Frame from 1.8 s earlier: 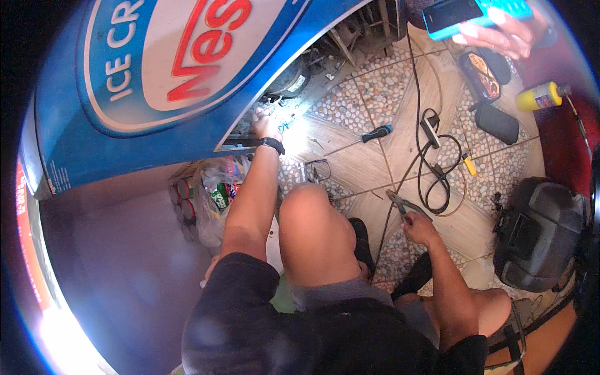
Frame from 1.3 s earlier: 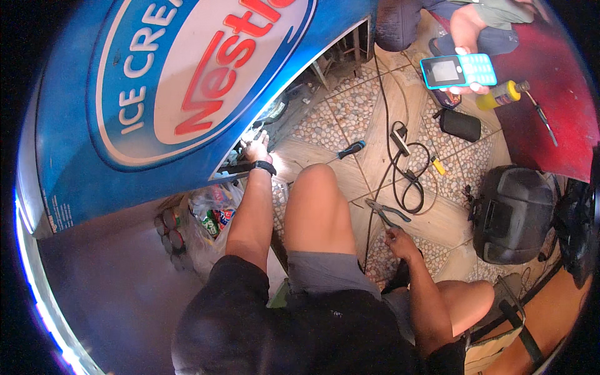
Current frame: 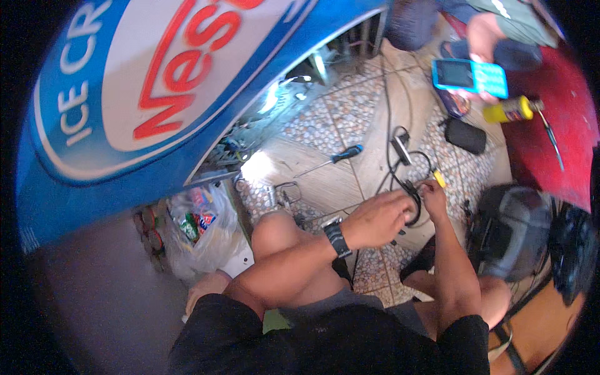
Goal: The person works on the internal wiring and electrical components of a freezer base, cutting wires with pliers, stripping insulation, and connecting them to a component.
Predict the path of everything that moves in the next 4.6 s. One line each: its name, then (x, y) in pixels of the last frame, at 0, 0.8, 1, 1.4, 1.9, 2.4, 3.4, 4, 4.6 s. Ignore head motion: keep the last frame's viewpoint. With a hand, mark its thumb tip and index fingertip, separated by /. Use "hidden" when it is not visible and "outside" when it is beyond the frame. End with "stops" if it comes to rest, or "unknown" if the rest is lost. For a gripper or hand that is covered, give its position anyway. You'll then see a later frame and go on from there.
left hand: (408, 214)/(411, 207) (250, 152)/(245, 147) (251, 149)/(240, 146) (255, 150)/(235, 149) (253, 149)/(240, 145) (253, 140)/(245, 138) (258, 158)/(252, 154) (274, 160)/(265, 153) (253, 152)/(240, 149)
right hand: (419, 187)/(420, 182) (358, 207)/(358, 203) (339, 189)/(337, 185) (258, 152)/(251, 140) (244, 141)/(241, 134) (254, 131)/(254, 123) (240, 163)/(234, 129) (247, 160)/(243, 134) (277, 136)/(271, 128)

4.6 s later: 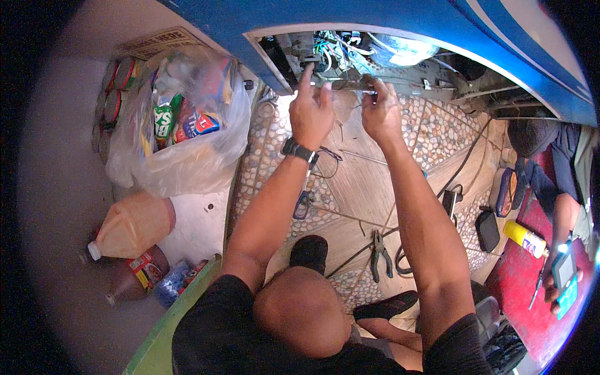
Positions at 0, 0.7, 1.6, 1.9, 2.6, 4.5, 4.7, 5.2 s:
small black electrical component: hidden (348, 68) (349, 71) (346, 106) (357, 190) (355, 211) stops
blue wire: hidden hidden hidden hidden (346, 60) (349, 75) (348, 76) (356, 81)
left hand: (327, 85)/(313, 68) (326, 76)/(319, 65) (337, 56)/(341, 58) (333, 51)/(341, 54) (337, 62)/(337, 59) (326, 104)/(326, 92) (339, 91)/(339, 75) (345, 96)/(349, 86)
right hand: (369, 94)/(367, 80) (341, 77)/(350, 61) (342, 73)/(348, 70) (339, 103)/(342, 100) (352, 194)/(358, 186) (349, 90)/(355, 83) (351, 88)/(358, 81) (360, 93)/(364, 93)

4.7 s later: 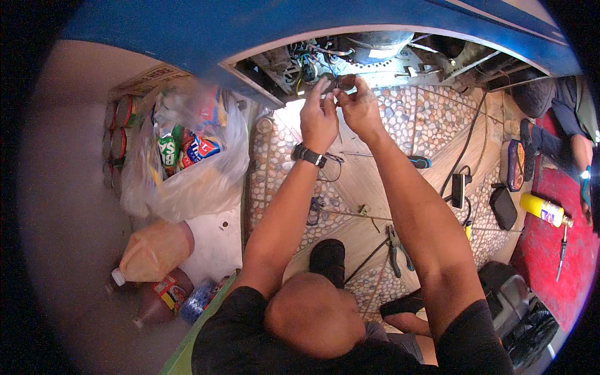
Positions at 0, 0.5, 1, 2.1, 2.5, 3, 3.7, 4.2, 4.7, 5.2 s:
blue-handled scissors: (314, 208) (314, 208) (314, 208) (314, 208) (316, 201) (347, 236) (367, 152) (371, 138) (379, 143) (364, 134)
blue wire: (333, 80) (341, 83) (354, 82) (333, 76) stops
black wire: hidden hidden hidden (329, 99) (348, 103) (351, 103) (352, 100) (354, 106) (345, 96) (340, 98)
left hand: (326, 95)/(324, 80) (333, 99)/(336, 88) (328, 109)/(327, 102) (331, 110)/(337, 100) (340, 111)/(343, 104) (347, 108)/(351, 101) (348, 104)/(349, 100) (363, 115)/(344, 106) (343, 104)/(343, 97) (340, 101)/(341, 106)
right hand: (338, 90)/(344, 82) (347, 94)/(351, 93) (361, 93)/(365, 84) (342, 246)/(346, 232) (304, 225)/(298, 215) (346, 240)/(357, 212) (348, 156)/(368, 135) (356, 141)/(370, 123) (367, 148)/(374, 133) (347, 148)/(353, 119)

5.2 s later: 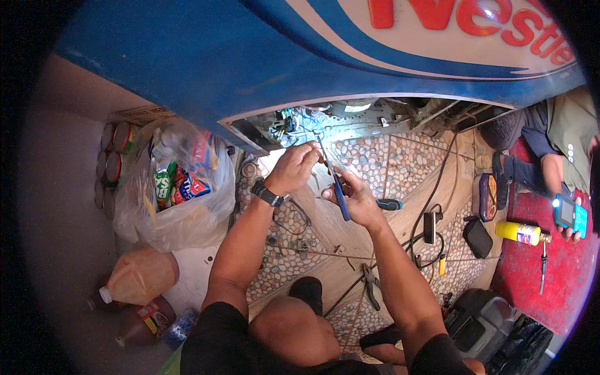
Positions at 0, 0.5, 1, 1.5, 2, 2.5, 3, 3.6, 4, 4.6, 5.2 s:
blue-handled scissors: (336, 183) (341, 176) (337, 193) (340, 188) (331, 181) (345, 179) (347, 220) (343, 223) (343, 224) (342, 214) (338, 201)
blue wire: (312, 128) (312, 128) (312, 128) (312, 128) (312, 128) (312, 128) (312, 128) (314, 130) (310, 136) (317, 153) (314, 150)
black wire: (318, 148) (319, 153) (322, 155) (323, 156) (317, 156) (320, 162) (318, 178) (320, 182) (320, 182) hidden hidden
left hand: (317, 152)/(318, 156) (330, 158)/(308, 158) (321, 161)/(320, 160) (321, 159)/(319, 159) (319, 153)/(317, 157) (323, 168)/(311, 164) (311, 174)/(311, 169) (314, 146)/(311, 135) (313, 153)/(308, 142) (325, 177)/(325, 168) (326, 176)/(326, 171)
right hand: (322, 194)/(329, 168) (338, 174)/(341, 163) (325, 202)/(336, 177) (328, 201)/(336, 174) (317, 192)/(328, 165) (334, 180)/(341, 164) (335, 221)/(345, 206) (330, 228)/(341, 211) (331, 229)/(343, 212) (330, 215)/(336, 198) (323, 206)/(334, 184)

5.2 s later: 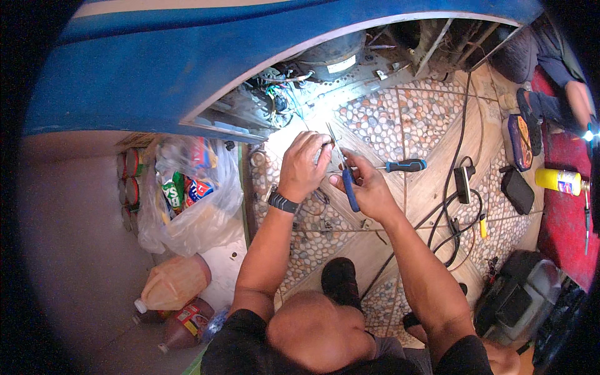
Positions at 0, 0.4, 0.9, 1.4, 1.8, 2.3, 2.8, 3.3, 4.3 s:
blue-handled scissors: (345, 172) (341, 166) (335, 160) (348, 163) (328, 160) (331, 155) (386, 160) (393, 163) (393, 163)
blue wire: (304, 122) (299, 118) (298, 113) (297, 113) (296, 109) (297, 111) (297, 116) (295, 118) (298, 113)
left hand: (329, 147)/(328, 141) (324, 145)/(321, 139) (335, 150)/(317, 144) (315, 141)/(314, 138) (309, 133)/(312, 140) (317, 143)/(306, 142) (314, 144)/(317, 137) (325, 151)/(327, 145) (318, 153)/(318, 144)
right hand: (332, 180)/(342, 153) (329, 178)/(338, 149) (328, 174)/(336, 148) (338, 173)/(347, 149) (321, 179)/(327, 144) (322, 158)/(330, 132) (392, 179)/(393, 154) (341, 154)/(336, 142) (338, 161)/(333, 164)

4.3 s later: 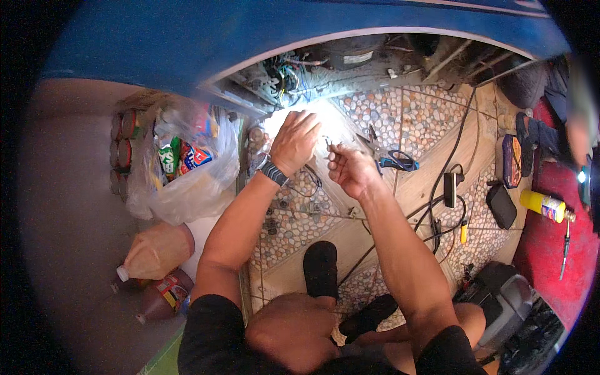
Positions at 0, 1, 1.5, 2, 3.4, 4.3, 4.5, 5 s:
blue wire: (307, 94) (300, 89) (316, 122) (316, 112) (318, 114) (312, 114) stops
left hand: (318, 135)/(320, 126) (308, 93)/(304, 95) (313, 115)/(318, 112) (327, 118)/(334, 118) (335, 125)/(333, 120) (332, 125)/(327, 122) stops
right hand: (336, 146)/(331, 148) (353, 166)/(356, 161) (337, 138)/(339, 130) (345, 128)/(347, 125) (347, 135)/(349, 125) (346, 136)/(350, 130) (344, 136)/(348, 127) (341, 134)/(345, 125)

